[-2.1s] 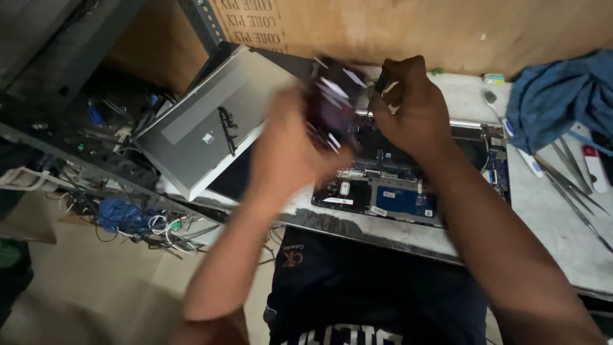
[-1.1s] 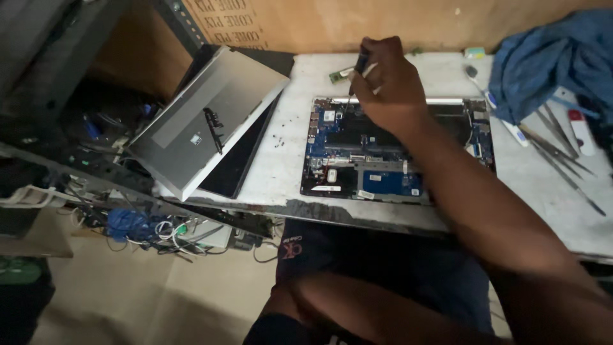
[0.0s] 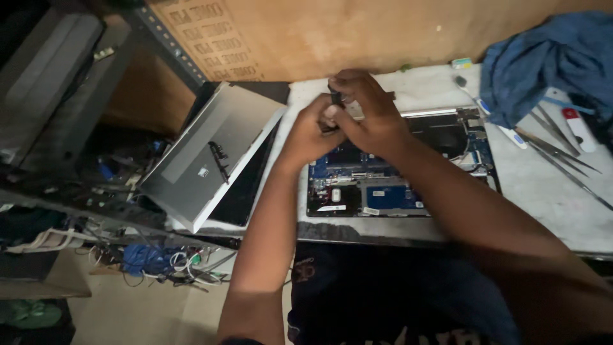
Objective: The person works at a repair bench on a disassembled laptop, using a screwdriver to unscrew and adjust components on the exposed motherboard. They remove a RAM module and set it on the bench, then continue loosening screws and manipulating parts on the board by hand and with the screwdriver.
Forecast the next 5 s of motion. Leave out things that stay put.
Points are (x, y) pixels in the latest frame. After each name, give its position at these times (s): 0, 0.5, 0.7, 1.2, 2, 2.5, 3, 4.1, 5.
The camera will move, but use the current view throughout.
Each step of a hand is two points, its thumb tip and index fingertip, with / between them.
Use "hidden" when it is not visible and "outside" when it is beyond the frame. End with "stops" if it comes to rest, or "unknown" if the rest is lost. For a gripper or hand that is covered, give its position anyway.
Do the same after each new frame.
dark green-handled screwdriver: (337, 101) (334, 99) (343, 100) (344, 100) (338, 104) (338, 107) (333, 106) (355, 101) (356, 101)
left hand: (345, 127)/(342, 105) (347, 115)/(344, 105) (347, 117)/(348, 105) (354, 119)/(345, 109) (348, 119)/(344, 106) (347, 121)/(340, 112) (343, 120)/(337, 122) (276, 142)/(276, 136) (277, 156)/(277, 153)
right hand: (336, 111)/(335, 85) (333, 109)/(335, 85) (336, 108)/(344, 81) (334, 108)/(344, 83) (327, 113)/(336, 84) (324, 115)/(336, 85) (324, 114)/(331, 89) (348, 103)/(364, 78) (346, 108)/(362, 81)

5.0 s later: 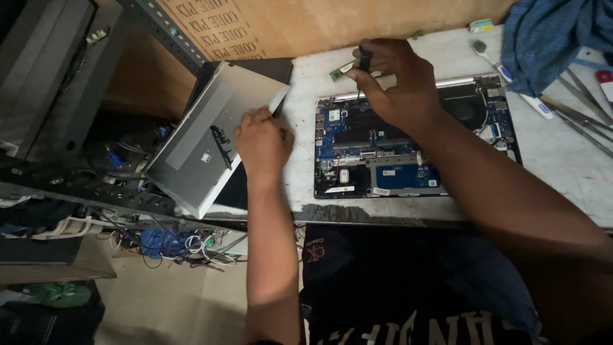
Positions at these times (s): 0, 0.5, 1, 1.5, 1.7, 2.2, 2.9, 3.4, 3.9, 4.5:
dark green-handled screwdriver: (363, 67) (362, 67) (364, 64) (373, 58) (378, 50) (383, 41) (385, 38) (386, 37) (376, 34) (379, 37)
left hand: (284, 133)/(283, 130) (292, 128)/(289, 123) (306, 114)/(301, 108) (357, 93)/(358, 89) (359, 93)/(360, 88) (356, 92)/(353, 77) (355, 89)/(351, 76) (353, 86)/(351, 74) (357, 87)/(355, 77) (368, 93)/(376, 74)
right hand: (352, 76)/(369, 43) (350, 76)/(368, 43) (351, 72)/(366, 44) (359, 63)/(375, 37) (365, 50)/(389, 21) (378, 36)/(411, 6) (376, 31)/outside (367, 34)/outside (372, 35)/(396, 1) (368, 45)/(380, 1)

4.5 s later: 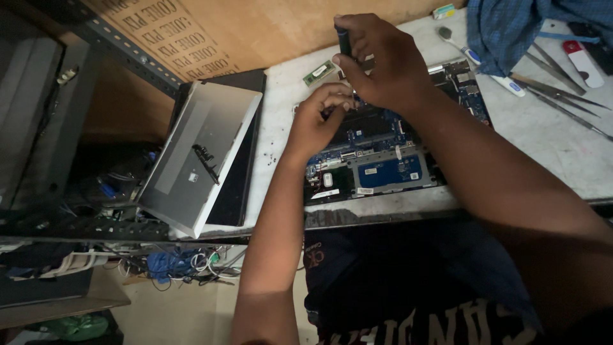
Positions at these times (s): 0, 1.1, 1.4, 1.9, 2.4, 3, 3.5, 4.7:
dark green-handled screwdriver: (347, 54) (345, 57) (343, 58) (341, 64) (338, 67) stops
right hand: (338, 61)/(342, 21) (338, 66)/(339, 28) (334, 70)/(336, 31) (331, 78)/(333, 44) (334, 80)/(334, 53) (331, 78)/(331, 54) stops

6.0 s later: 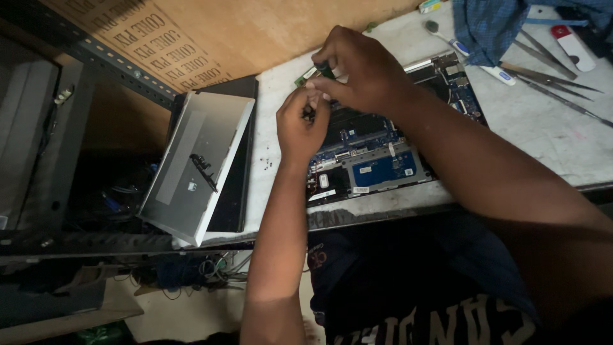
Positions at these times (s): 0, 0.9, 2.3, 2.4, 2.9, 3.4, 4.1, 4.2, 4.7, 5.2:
black smartphone: hidden hidden hidden hidden hidden hidden (354, 219) (294, 178) (253, 171) (246, 176)
left hand: (323, 96)/(319, 93) (324, 97)/(317, 91) outside outside outside outside (297, 267)/(311, 210) (277, 226)/(265, 178) (274, 215)/(238, 176) (272, 218)/(231, 179)
right hand: (315, 85)/(322, 59) (314, 89)/(319, 61) (313, 86)/(317, 60) (312, 86)/(316, 60) (314, 85)/(321, 57) (316, 90)/(320, 56) (325, 79)/(325, 48) (324, 79)/(327, 49) (329, 76)/(332, 51) (332, 76)/(339, 51)

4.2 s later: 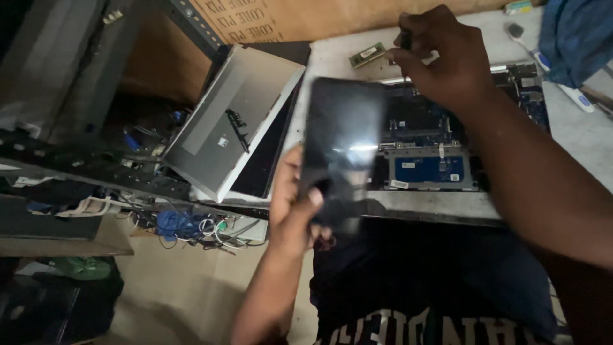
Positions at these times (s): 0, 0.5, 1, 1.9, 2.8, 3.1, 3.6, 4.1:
black smartphone: (342, 153) (301, 137) (292, 140) (273, 130) (273, 105) (260, 89) (266, 79) (262, 77)
left hand: (317, 197)/(310, 147) (314, 186)/(283, 139) (311, 188)/(275, 140) (289, 181)/(254, 135) (278, 121)/(263, 111) (257, 83)/(247, 86) (263, 50)/(229, 48) (292, 97)/(244, 62)
right hand: (391, 58)/(405, 25) (397, 56)/(411, 29) (400, 57)/(417, 31) (400, 59)/(418, 32) (394, 59)/(410, 31) (394, 60)/(412, 32) (392, 62)/(406, 31) (397, 59)/(406, 29)

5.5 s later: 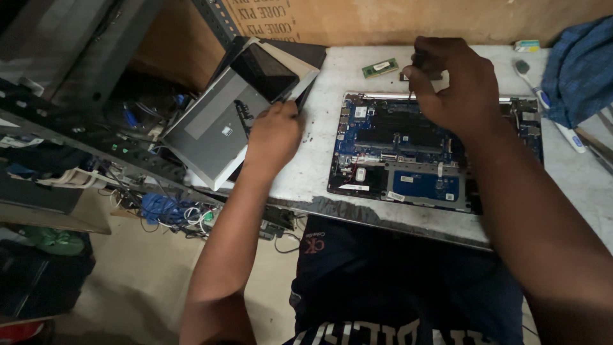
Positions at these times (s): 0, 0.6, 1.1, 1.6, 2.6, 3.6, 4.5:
dark green-handled screwdriver: (416, 66) (414, 67) (423, 62) (433, 56) (439, 47) (412, 65) (399, 69)
left hand: (299, 126)/(297, 124) (301, 132)/(306, 131) (362, 118)/(360, 113) (378, 89)/(382, 81) (378, 97)/(386, 91) (370, 101)/(372, 98) (378, 120)/(386, 103)
right hand: (410, 73)/(427, 49) (406, 76)/(422, 49) (420, 60)/(440, 34) (440, 44)/(471, 16) (447, 36)/(489, 10) (403, 66)/(436, 39) (393, 67)/(419, 34)

